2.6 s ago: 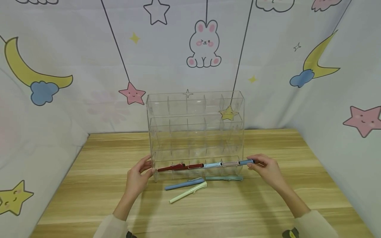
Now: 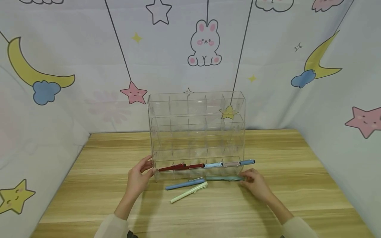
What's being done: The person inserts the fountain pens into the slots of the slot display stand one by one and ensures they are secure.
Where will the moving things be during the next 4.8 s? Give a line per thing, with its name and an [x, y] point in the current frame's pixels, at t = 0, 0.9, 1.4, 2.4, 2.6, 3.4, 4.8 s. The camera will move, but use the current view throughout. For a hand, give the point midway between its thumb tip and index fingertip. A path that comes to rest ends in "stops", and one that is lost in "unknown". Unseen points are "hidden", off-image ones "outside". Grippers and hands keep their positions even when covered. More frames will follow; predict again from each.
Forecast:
sage green fountain pen: [225, 178] [228, 179] [230, 180] [239, 184] [237, 177] [195, 142] [170, 147]
right hand: [235, 178] [237, 180] [240, 180] [250, 177] [249, 169] [207, 138] [176, 143]

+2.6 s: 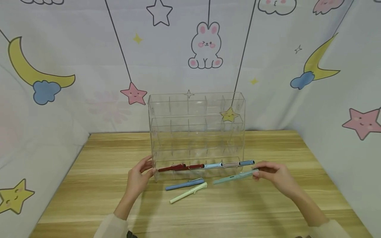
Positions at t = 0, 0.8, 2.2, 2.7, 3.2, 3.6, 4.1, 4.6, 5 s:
sage green fountain pen: [236, 177] [195, 142] [170, 147] stops
right hand: [249, 170] [207, 139] [176, 144] [178, 145] [184, 160] [189, 184] [197, 187] [199, 188] [200, 192]

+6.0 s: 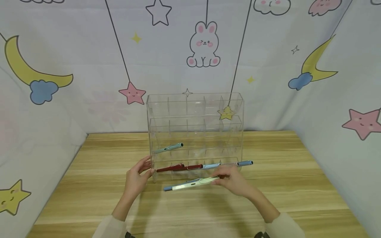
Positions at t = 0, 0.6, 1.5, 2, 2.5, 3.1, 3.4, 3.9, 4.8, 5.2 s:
pale cream fountain pen: [196, 183] [201, 147] [187, 147] stops
cornflower blue fountain pen: [182, 184] [182, 184] [182, 184] [182, 184] [182, 184] [182, 184] [182, 184] [182, 184] [183, 192] [183, 192]
right hand: [207, 179] [210, 148] [191, 143] [195, 143] [196, 143] [198, 146] [199, 160] [196, 183] [191, 187] [192, 186]

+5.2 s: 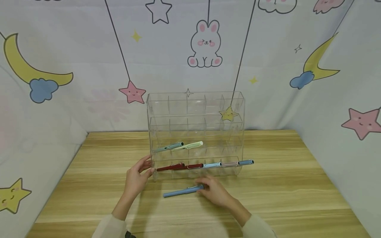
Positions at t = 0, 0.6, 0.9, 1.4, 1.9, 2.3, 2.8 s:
cornflower blue fountain pen: [183, 192] [186, 190] [186, 194] [191, 186] [214, 156] [219, 143] [208, 144]
right hand: [193, 185] [195, 190] [195, 191] [202, 181] [226, 154] [229, 144] [215, 143]

